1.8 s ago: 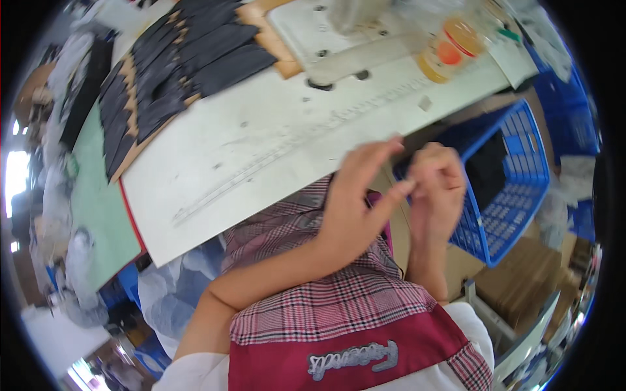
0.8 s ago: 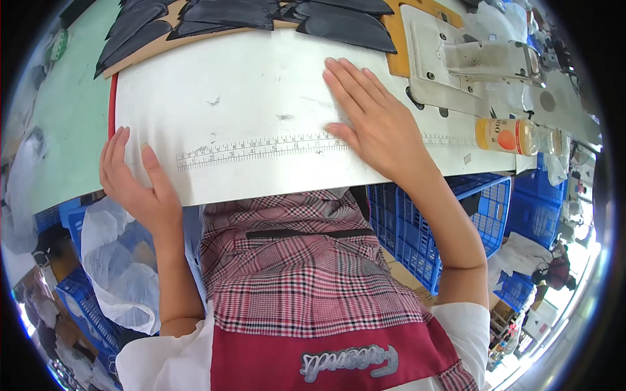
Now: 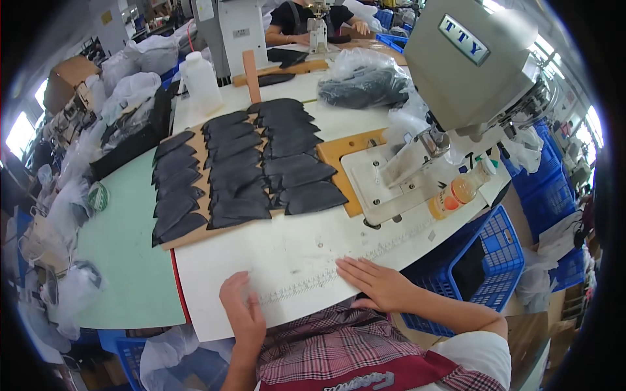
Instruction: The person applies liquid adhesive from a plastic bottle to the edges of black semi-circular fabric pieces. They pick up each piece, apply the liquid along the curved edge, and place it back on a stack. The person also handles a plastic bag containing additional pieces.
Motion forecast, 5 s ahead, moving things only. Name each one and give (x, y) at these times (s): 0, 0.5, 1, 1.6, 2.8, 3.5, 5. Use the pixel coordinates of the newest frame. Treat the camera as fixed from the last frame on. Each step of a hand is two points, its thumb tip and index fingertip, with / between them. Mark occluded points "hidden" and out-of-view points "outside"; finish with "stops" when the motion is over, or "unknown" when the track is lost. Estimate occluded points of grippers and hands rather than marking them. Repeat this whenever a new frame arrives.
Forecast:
translucent plastic bag of dark pieces: (76, 291) (76, 291) (76, 291) (76, 291) (117, 256) (141, 270) (125, 253)
left hand: (253, 295)/(243, 281) (229, 298)/(214, 276) (223, 291)/(206, 277) (100, 305)/(93, 308) (125, 266)/(108, 259) (192, 301)/(178, 282) (121, 267)/(100, 255)
right hand: (354, 306)/(343, 269) (289, 317)/(258, 287) (304, 292)/(277, 260) (350, 262)/(345, 252) (334, 285)/(332, 280) (355, 343)/outside (270, 316)/(260, 296)

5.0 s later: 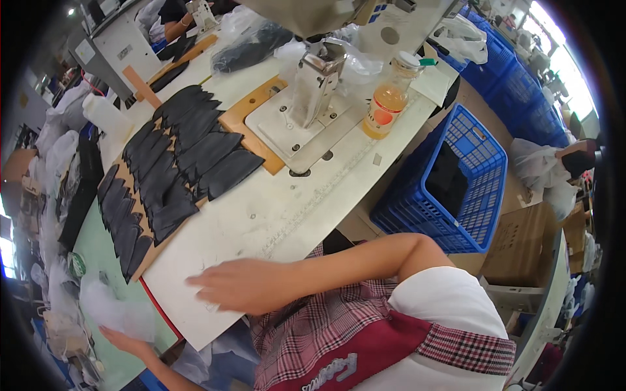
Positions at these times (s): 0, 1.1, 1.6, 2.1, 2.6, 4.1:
translucent plastic bag of dark pieces: (115, 308) (100, 313) (75, 338) (66, 331) (87, 340) (87, 340)
white plastic bag with rolled rim and blue label: (357, 64) hidden hidden hidden (363, 46) (255, 229)
left hand: (120, 321)/(100, 322) (116, 324)/(114, 328) unknown
right hand: (226, 310)/(205, 296) (357, 46)/(353, 35) (353, 42)/(351, 35) (358, 40)/(357, 36) (379, 18)/(377, 19) (275, 258)/(253, 246)

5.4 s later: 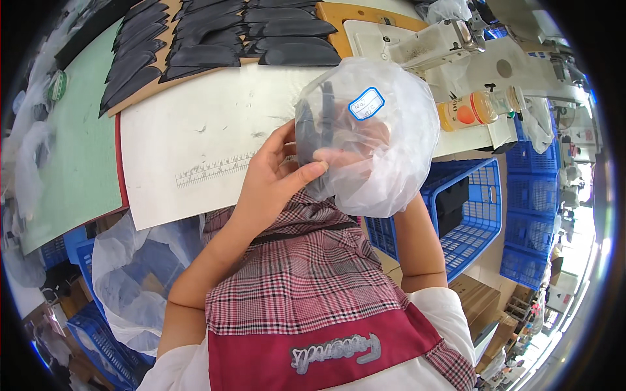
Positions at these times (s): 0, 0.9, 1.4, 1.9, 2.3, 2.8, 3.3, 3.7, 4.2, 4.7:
white plastic bag with rolled rim and blue label: (370, 137) (82, 131) (57, 153) (58, 145) (59, 146) (55, 165) stops
small stack of black semi-circular fabric pieces: (321, 125) (371, 117) (382, 152) (404, 156) (401, 181) (393, 201) (358, 190) (346, 160) (435, 191) (408, 188)
left hand: (323, 165)/(306, 122) (69, 168)/(65, 157) (60, 186)/(53, 184) (63, 175)/(60, 178) (63, 182)/(58, 182) (237, 183)/(222, 132) (363, 202)/(363, 184) (353, 153)/(357, 144) (319, 147)/(325, 141) (287, 134)/(292, 137)
right hand: (318, 165)/(321, 129) (409, 111)/(395, 109) (395, 178)/(404, 169) (410, 189)/(417, 185) (410, 202)/(417, 205) (405, 218)/(418, 223) (373, 207)/(377, 186) (362, 202)/(350, 210) (429, 202)/(426, 193) (435, 192)/(438, 196)

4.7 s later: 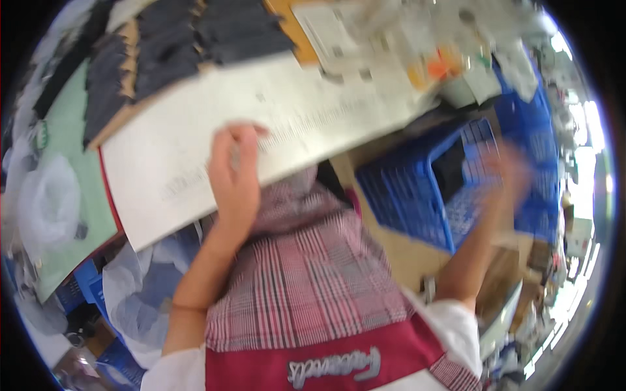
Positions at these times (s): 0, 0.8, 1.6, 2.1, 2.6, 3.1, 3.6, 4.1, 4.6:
white plastic bag with rolled rim and blue label: (49, 205) (49, 205) (49, 205) (55, 208) (70, 216) (84, 198) (97, 193) (102, 174) (112, 157)
small stack of black semi-circular fabric pieces: (397, 159) (328, 162) (256, 148) (244, 126) stops
left hand: (254, 127)/(261, 130) (343, 167)/(351, 149) (246, 163)/(245, 150) (89, 216)/(73, 211) (120, 227)/(105, 225) (77, 238)/(74, 230) (101, 228)/(85, 219) (132, 169)/(117, 149) (114, 155)/(105, 143)
right hand: (424, 156)/(430, 161) (352, 171)/(354, 201) (288, 128)/(291, 119) (297, 110)/(303, 107) (124, 179)/(97, 182) (93, 199)/(92, 182) (100, 213)/(94, 188) (107, 194)/(100, 163) (119, 172)/(117, 156)

